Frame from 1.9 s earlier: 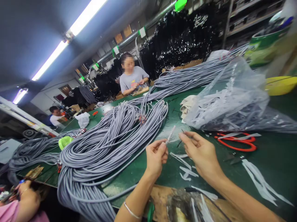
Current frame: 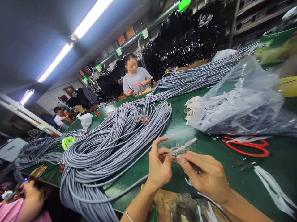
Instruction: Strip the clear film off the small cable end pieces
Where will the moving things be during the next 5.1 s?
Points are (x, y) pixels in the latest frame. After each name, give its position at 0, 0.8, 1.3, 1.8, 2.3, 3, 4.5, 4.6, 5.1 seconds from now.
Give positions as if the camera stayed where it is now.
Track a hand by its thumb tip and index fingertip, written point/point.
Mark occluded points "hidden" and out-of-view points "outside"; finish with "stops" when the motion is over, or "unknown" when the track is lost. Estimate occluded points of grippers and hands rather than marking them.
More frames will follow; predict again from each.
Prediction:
gray cable with stripped end: (173, 154) (169, 151) (163, 148) (170, 150) (169, 152) (164, 149) (172, 152) (172, 154) (177, 155)
thin dark pick tool: (193, 165) (188, 168) (188, 157) (189, 162) (183, 164) (190, 155) (190, 143) (189, 141) (198, 136)
left hand: (177, 151)/(168, 141) (168, 151)/(172, 151) (167, 147)/(166, 150) (170, 152)/(174, 155) (168, 153)/(174, 158) (166, 148)/(168, 151) (172, 147)/(174, 149) (173, 146)/(173, 151) (177, 158)/(177, 148)
right hand: (182, 155)/(177, 164) (177, 162)/(170, 163) (173, 146)/(174, 156) (176, 150)/(173, 157) (177, 154)/(172, 159) (174, 147)/(178, 157) (176, 139)/(181, 149) (177, 139)/(183, 149) (185, 134)/(189, 142)

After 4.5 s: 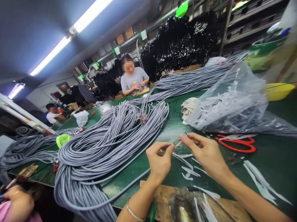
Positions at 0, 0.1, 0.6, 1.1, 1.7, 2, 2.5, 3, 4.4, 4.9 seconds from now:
gray cable with stripped end: (172, 148) (172, 150) (177, 150) (166, 144) (170, 145) (172, 147) (171, 145) (166, 145) (173, 144) (174, 145)
thin dark pick tool: (190, 138) (189, 137) (197, 132) (190, 148) (192, 151) (194, 155) (189, 153) hidden (193, 142) (190, 143)
left hand: (172, 143)/(173, 145) (173, 142)/(173, 147) (179, 152)/(177, 144) (164, 145)/(167, 149) (166, 147)/(170, 152) (169, 148)/(172, 153) (168, 147)/(173, 144) (163, 147)/(168, 145) (176, 141)/(173, 145) (177, 145)/(176, 147)
right hand: (177, 135)/(181, 144) (178, 135)/(182, 145) (186, 130)/(188, 138) (181, 141)/(180, 145) (179, 142)/(178, 150) (177, 144)/(176, 151) (176, 145)/(176, 154) (171, 162)/(164, 167) (176, 144)/(183, 136) (176, 137)/(182, 137)

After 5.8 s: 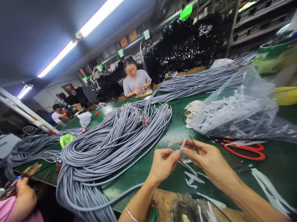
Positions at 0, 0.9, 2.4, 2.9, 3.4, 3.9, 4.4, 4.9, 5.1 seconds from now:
gray cable with stripped end: (179, 152) (180, 152) (166, 148) (170, 150) (173, 151) (174, 150) (178, 149) (177, 156) (178, 154)
thin dark pick tool: (195, 146) hidden (188, 154) (190, 155) (193, 156) (196, 155) (196, 156) (203, 139) (193, 147)
left hand: (181, 150)/(181, 164) (186, 153)/(179, 151) (163, 149)/(167, 152) (166, 151)/(172, 153) (171, 154)/(176, 150) (174, 154)/(177, 149) (182, 155)/(179, 153) (181, 157)/(164, 155) (177, 154)/(162, 154)
right hand: (179, 147)/(178, 143) (181, 144)/(181, 136) (180, 148)/(179, 153) (179, 150)/(177, 156) (178, 146)/(180, 157) (183, 147)/(181, 153) (187, 146)/(182, 151) (204, 128)/(197, 135) (178, 149)/(173, 135)

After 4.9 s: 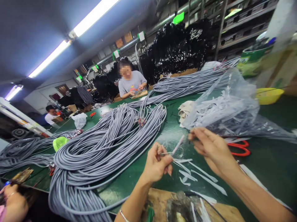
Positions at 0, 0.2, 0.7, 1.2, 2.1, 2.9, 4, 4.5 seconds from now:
gray cable with stripped end: (171, 155) (171, 153) (170, 151) (161, 147) (160, 156) (161, 147) (166, 152) (166, 157)
thin dark pick tool: (195, 138) (186, 146) (189, 147) (184, 148) (176, 150) (185, 150) (193, 155) (189, 155)
left hand: (174, 156)/(159, 155) (171, 154)/(157, 154) (172, 150)/(158, 153) (169, 147)/(163, 144) (156, 140)/(154, 150) (163, 148)/(161, 142) (173, 154)/(169, 151) (170, 151)/(172, 147)
right hand: (195, 127)/(190, 134) (172, 148)/(168, 135) (170, 148)/(175, 138) unknown

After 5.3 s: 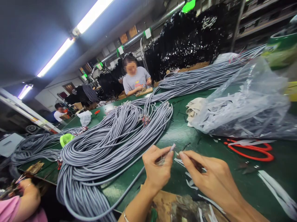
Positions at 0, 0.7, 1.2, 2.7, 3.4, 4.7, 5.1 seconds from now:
gray cable with stripped end: (166, 155) (171, 156) (172, 158) (170, 150) (164, 150) (173, 162) (159, 145)
thin dark pick tool: (195, 163) (196, 156) (188, 152) (193, 158) (185, 165) (198, 150) (189, 150)
left hand: (171, 150)/(174, 149) (175, 151)/(178, 156) (176, 153)/(179, 156) (171, 149)/(177, 153) (163, 139)/(167, 148) (175, 162)/(170, 150) (159, 140)/(163, 149)
right hand: (182, 153)/(180, 164) (186, 148)/(179, 149) (175, 148)/(181, 159) (176, 149)/(175, 156) (170, 159)/(180, 171) (189, 142)/(193, 154) (176, 147)/(185, 157)

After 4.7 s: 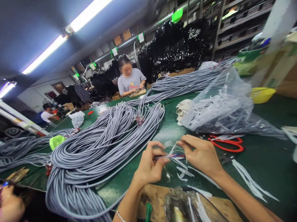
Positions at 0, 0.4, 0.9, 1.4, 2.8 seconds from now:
gray cable with stripped end: (166, 157) (154, 142) (157, 141) (162, 145) (167, 146)
thin dark pick tool: (187, 145) (179, 146) hidden hidden hidden
red-handled scissors: (225, 144) (225, 144) (225, 144) (217, 144) hidden
left hand: (168, 156)/(164, 147) (154, 137)/(158, 146) (163, 141)/(161, 141) (165, 148)/(164, 143) (171, 145)/(172, 147)
right hand: (180, 139)/(183, 149) (169, 143)/(177, 153) (195, 141)/(198, 145) (203, 135)/(206, 136) (168, 146)/(177, 148)

